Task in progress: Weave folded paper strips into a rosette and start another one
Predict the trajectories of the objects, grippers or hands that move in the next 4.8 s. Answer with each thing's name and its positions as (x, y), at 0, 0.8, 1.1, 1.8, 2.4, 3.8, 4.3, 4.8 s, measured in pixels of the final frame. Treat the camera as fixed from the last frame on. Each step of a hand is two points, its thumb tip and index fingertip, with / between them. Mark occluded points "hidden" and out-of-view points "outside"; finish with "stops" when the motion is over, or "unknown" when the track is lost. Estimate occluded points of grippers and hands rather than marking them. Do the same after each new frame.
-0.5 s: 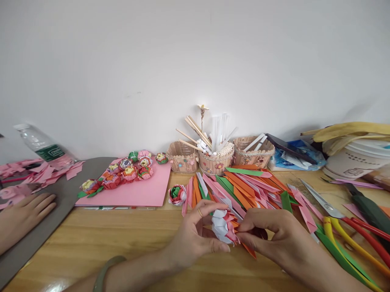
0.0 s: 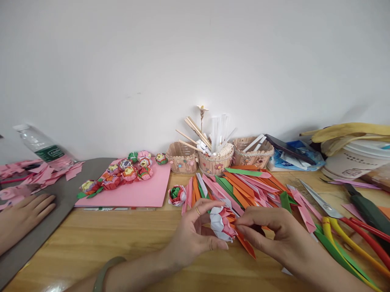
white, pink and orange paper rosette: (223, 224) (224, 227) (225, 228) (225, 227) (221, 222) (217, 222) (215, 220) (218, 221)
left hand: (230, 255)/(224, 206) (233, 258)/(228, 209) (232, 259)/(227, 209) (225, 239)/(227, 208) (225, 235)/(219, 208) (223, 238)/(217, 210) (218, 233)/(215, 211) (225, 244)/(215, 196)
right hand: (235, 223)/(237, 243) (235, 230)/(239, 245) (234, 230)/(241, 244) (237, 229)/(241, 245) (239, 226)/(232, 230) (237, 233)/(230, 241) (232, 228)/(225, 230) (231, 224)/(231, 237)

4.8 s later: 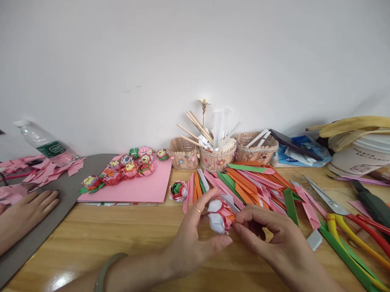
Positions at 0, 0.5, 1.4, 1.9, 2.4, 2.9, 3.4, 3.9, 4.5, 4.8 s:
left hand: (228, 240)/(218, 192) (230, 236)/(219, 194) (233, 242)/(223, 198) (227, 230)/(223, 197) (227, 233)/(224, 198) (226, 233)/(224, 198) (231, 242)/(229, 203) stops
right hand: (234, 220)/(234, 233) (238, 223)/(233, 230) (236, 221)/(232, 232) (236, 217)/(230, 228) (235, 222)/(236, 235) (233, 224)/(240, 244) (235, 228)/(238, 239) (233, 226)/(238, 238) (239, 225)/(238, 239) (234, 227)/(237, 239)

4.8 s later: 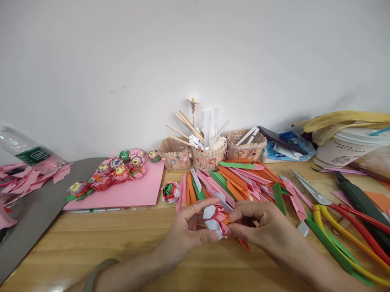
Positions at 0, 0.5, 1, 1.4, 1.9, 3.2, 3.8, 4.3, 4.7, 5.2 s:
white, pink and orange paper rosette: (216, 221) (214, 214) (210, 210) (210, 209) (212, 215) (213, 215) (214, 219) stops
left hand: (220, 238)/(219, 201) (221, 235)/(215, 200) (215, 227)/(209, 198) (215, 228)/(208, 197) (220, 238)/(212, 203) (203, 209)/(218, 198) (208, 217)/(219, 202) (209, 218)/(219, 204) (208, 216)/(218, 205) (209, 218)/(216, 205)
right hand: (225, 224)/(228, 236) (230, 219)/(227, 229) (241, 223)/(223, 212) (239, 232)/(222, 225) (232, 218)/(225, 224) (234, 211)/(227, 216) (230, 219)/(228, 231) (230, 219)/(234, 237) (229, 219)/(225, 232) (233, 220)/(228, 234)

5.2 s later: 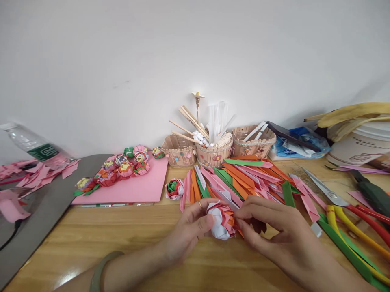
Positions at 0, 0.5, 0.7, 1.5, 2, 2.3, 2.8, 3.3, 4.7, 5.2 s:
white, pink and orange paper rosette: (221, 221) (221, 222) (221, 222) (222, 223) (223, 225) (221, 223) (217, 207) (219, 209) (217, 214) (218, 216)
left hand: (215, 217)/(222, 203) (217, 216)/(224, 206) (217, 216)/(224, 206) (217, 217)/(224, 208) (220, 222)/(226, 211) (218, 218)/(225, 208) (211, 207)/(216, 192) (211, 210)/(218, 188) (220, 235)/(219, 204) (219, 237)/(223, 212)
right hand: (239, 219)/(234, 234) (234, 225)/(233, 236) (231, 224)/(234, 237) (234, 227)/(234, 236) (230, 234)/(239, 236) (230, 230)/(237, 236) (247, 209)/(232, 207) (244, 213)/(230, 214) (233, 219)/(234, 229) (230, 219)/(231, 228)

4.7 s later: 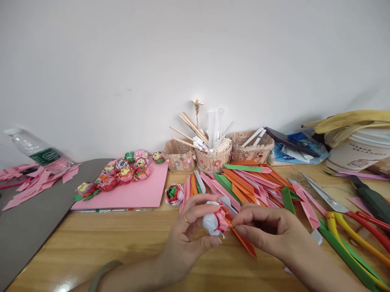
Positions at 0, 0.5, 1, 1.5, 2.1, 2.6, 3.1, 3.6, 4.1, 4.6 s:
white, pink and orange paper rosette: (216, 220) (218, 222) (219, 221) (218, 221) (219, 224) (219, 224) (221, 226) (220, 223) (223, 226) (217, 216)
left hand: (219, 242)/(218, 210) (219, 244)/(222, 218) (223, 239)/(219, 199) (222, 242)/(219, 201) (223, 245)/(219, 201) (225, 247)/(222, 202) (225, 247)/(223, 204) (225, 249)/(220, 202) (224, 238)/(227, 206) (219, 234)/(216, 195)
right hand: (232, 226)/(233, 236) (229, 225)/(230, 235) (234, 222)/(231, 233) (233, 220)/(229, 233) (231, 223)/(231, 239) (232, 226)/(238, 243) (230, 230)/(238, 241) (231, 223)/(229, 234) (234, 230)/(239, 238) (248, 218)/(236, 220)

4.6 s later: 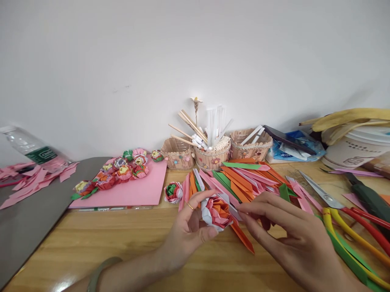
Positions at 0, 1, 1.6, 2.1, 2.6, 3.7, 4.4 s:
white, pink and orange paper rosette: (216, 213) (215, 220) (216, 220) (217, 222) (217, 221) (218, 223) (218, 225)
left hand: (217, 230)/(215, 193) (220, 240)/(213, 207) (220, 240)/(215, 206) (224, 244)/(218, 208) (223, 241)/(219, 209) (224, 241)/(222, 211) (223, 239)/(223, 214)
right hand: (246, 215)/(234, 216) (233, 223)/(232, 233) (233, 224)/(229, 235) (233, 224)/(227, 233) (238, 221)/(228, 230) (232, 224)/(235, 243) (232, 226)/(233, 238)

